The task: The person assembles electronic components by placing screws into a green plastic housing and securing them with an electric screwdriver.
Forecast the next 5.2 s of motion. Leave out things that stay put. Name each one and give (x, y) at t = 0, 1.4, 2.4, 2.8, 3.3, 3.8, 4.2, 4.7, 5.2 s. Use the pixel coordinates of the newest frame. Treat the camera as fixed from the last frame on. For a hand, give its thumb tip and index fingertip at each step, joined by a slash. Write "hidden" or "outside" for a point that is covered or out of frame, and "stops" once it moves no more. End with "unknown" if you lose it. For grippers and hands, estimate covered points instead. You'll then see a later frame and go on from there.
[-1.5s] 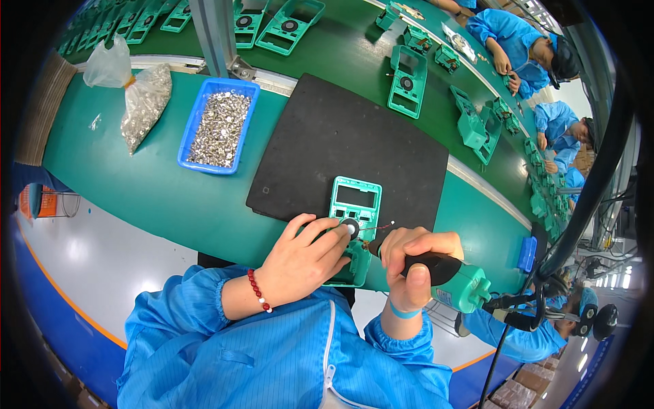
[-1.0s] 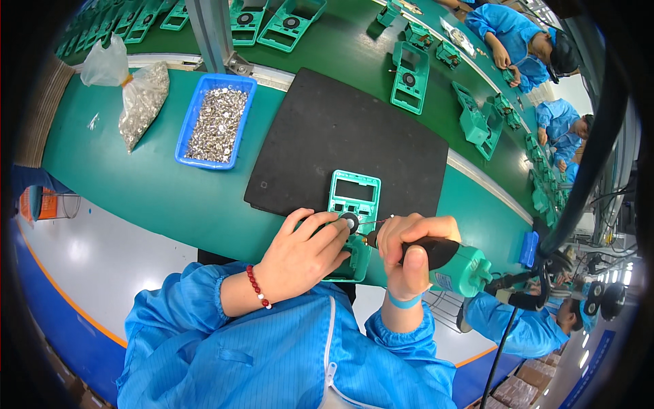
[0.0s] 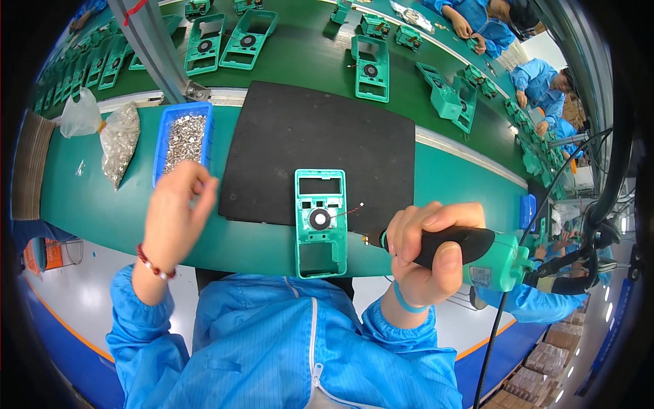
green and black electric screwdriver: (468, 256) (382, 302) (343, 247) (333, 245) (351, 229) (506, 201) (512, 197) (513, 196) (506, 174)
green plastic housing with speaker: (321, 223) (321, 223) (325, 229) (324, 230) (322, 226) (322, 219) (319, 218) (323, 216) (379, 54)
left hand: (209, 185)/(202, 185) (309, 261)/(303, 243) (306, 292)/(303, 286) (305, 292)/(301, 285) (307, 292)/(306, 281) (308, 289)/(320, 273) (314, 290)/(330, 245) (321, 294)/(334, 238) (372, 75)/(389, 53)
right hand: (453, 252)/(434, 219) (350, 333)/(355, 260) (289, 248)/(309, 216) (287, 255)/(304, 220) (299, 230)/(311, 205) (473, 173)/(487, 163) (480, 164)/(486, 157) (466, 166)/(476, 160) (483, 138)/(495, 142)

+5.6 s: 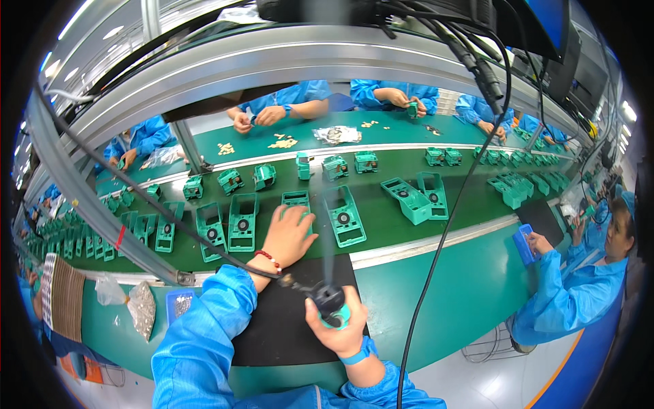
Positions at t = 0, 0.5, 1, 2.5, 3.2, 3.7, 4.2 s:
green and black electric screwdriver: (332, 309) (328, 324) (348, 325) (269, 382) (227, 402) (216, 408) (181, 396)
green plastic housing with speaker: (296, 208) (302, 226) stops
green plastic housing with speaker: (344, 216) (344, 216) (267, 261) (294, 363) stops
left hand: (314, 236)/(313, 217) (333, 216)/(336, 212) (267, 306)/(269, 293) (171, 338)/(169, 340) (244, 390)/(237, 385) (248, 396)/(242, 389) (227, 391)/(225, 385)
right hand: (306, 314)/(322, 292) (299, 319)/(318, 302) (312, 319)/(334, 306) (247, 373)/(259, 358) (210, 400)/(227, 385) outside/(216, 396) (173, 400)/(188, 383)

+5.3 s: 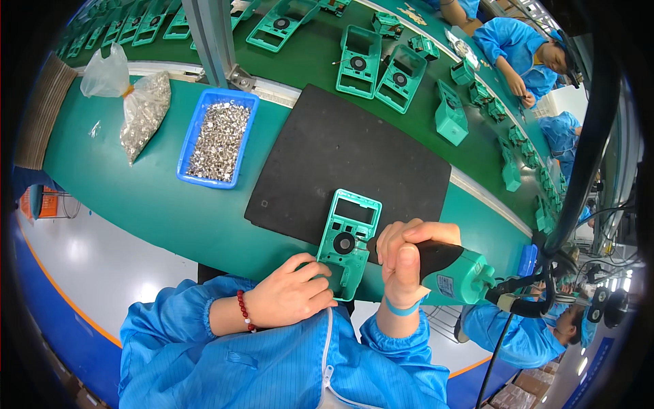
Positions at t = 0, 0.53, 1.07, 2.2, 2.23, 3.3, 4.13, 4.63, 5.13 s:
green and black electric screwdriver: (448, 269) (442, 260) (452, 259) (493, 352) (494, 356) hidden (447, 347) (422, 298) (412, 282)
left hand: (329, 305)/(324, 298) (332, 304)/(329, 297) (266, 203)/(276, 181) (320, 276)/(325, 268) (320, 276)/(326, 269) (324, 286)/(333, 278) (331, 289)/(338, 265) (314, 302)/(304, 297) (310, 294)/(312, 289)
right hand: (400, 248)/(414, 232) (386, 242)/(405, 230) (412, 238)/(428, 222) (474, 383)/(459, 301) (470, 388)/(458, 308) unknown

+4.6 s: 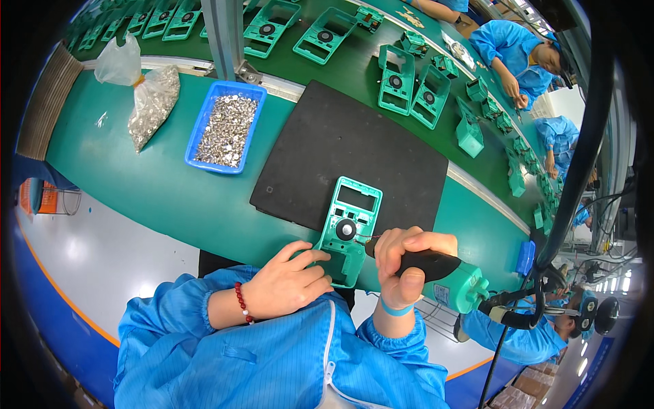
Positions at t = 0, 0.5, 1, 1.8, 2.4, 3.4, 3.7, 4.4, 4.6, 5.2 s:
green and black electric screwdriver: (441, 274) (430, 261) (444, 256) (489, 277) (489, 304) (454, 344) (446, 304) (400, 231) (396, 227) (408, 215)
left hand: (328, 291)/(319, 286) (324, 283)/(327, 278) (309, 234)/(320, 218) (232, 145)/(232, 139) (329, 264)/(331, 259) (323, 273)/(330, 264) (320, 266)/(320, 247) (304, 284)/(313, 277) (304, 282)/(314, 274) (311, 282)/(322, 275)
right hand: (413, 280)/(412, 238) (395, 270)/(402, 232) (417, 259)/(415, 220) (481, 317)/(469, 221) (474, 311)/(459, 263) (410, 357)/(417, 301) (414, 288)/(411, 253) (344, 222)/(362, 200) (342, 219)/(360, 199) (361, 210)/(366, 194)

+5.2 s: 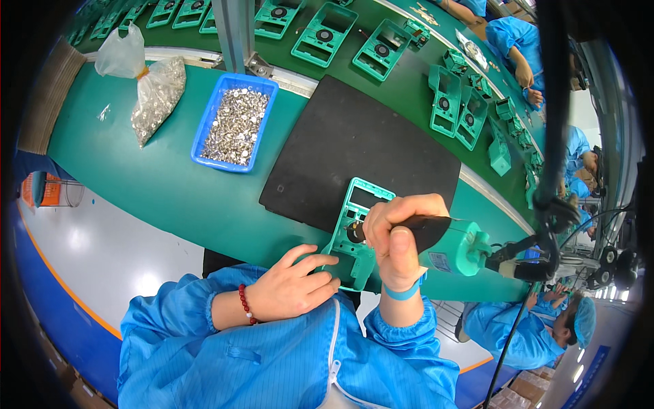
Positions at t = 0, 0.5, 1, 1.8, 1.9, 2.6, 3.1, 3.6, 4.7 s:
green and black electric screwdriver: (441, 239) (509, 250) (556, 260) (544, 265) (542, 265) (550, 260) (552, 262) (552, 262) (554, 286)
green plastic housing with speaker: (357, 233) (365, 236) (460, 220) (491, 223) (497, 185) (499, 114) (491, 129) stops
green plastic housing with speaker: (445, 100) (445, 100) (445, 100) (445, 100) (445, 100) (445, 100) (445, 100) (531, 148) (410, 259)
left hand: (325, 293)/(336, 285) (342, 300)/(356, 291) (481, 288)/(491, 273) (517, 273)/(528, 255) (520, 228)/(527, 214) (511, 130)/(514, 122) (502, 105)/(500, 100) (538, 128)/(540, 128) (415, 327)/(427, 312)
right hand: (393, 233)/(395, 212) (457, 243)/(471, 218) (552, 235)/(556, 235) (539, 240)/(543, 240) (536, 240)/(540, 239) (546, 239)/(550, 233) (552, 244)/(550, 236) (550, 245)/(552, 234) (543, 288)/(556, 254)

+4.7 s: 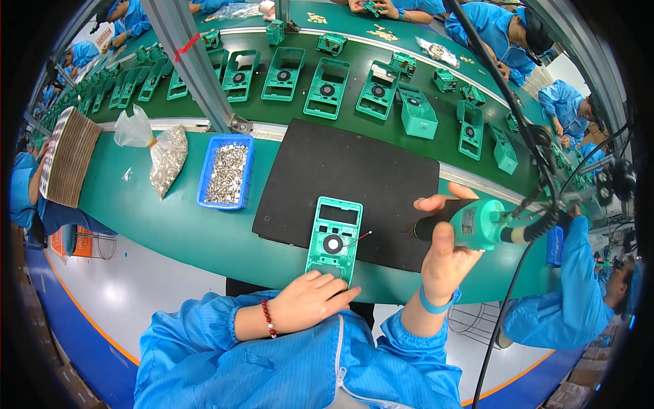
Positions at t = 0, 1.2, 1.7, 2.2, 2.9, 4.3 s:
green and black electric screwdriver: (465, 224) (405, 241) (400, 232) (362, 253) (348, 264) (324, 213)
left hand: (344, 310)/(352, 293) (220, 183)/(218, 182) (209, 171)/(206, 169) (305, 257)/(302, 246) (303, 259)/(304, 239) (205, 161)/(200, 162)
right hand: (431, 227)/(456, 185) (373, 244)/(400, 199) (368, 235)/(394, 196) (325, 264)/(344, 225) (314, 275)/(334, 235) (287, 211)/(310, 195)

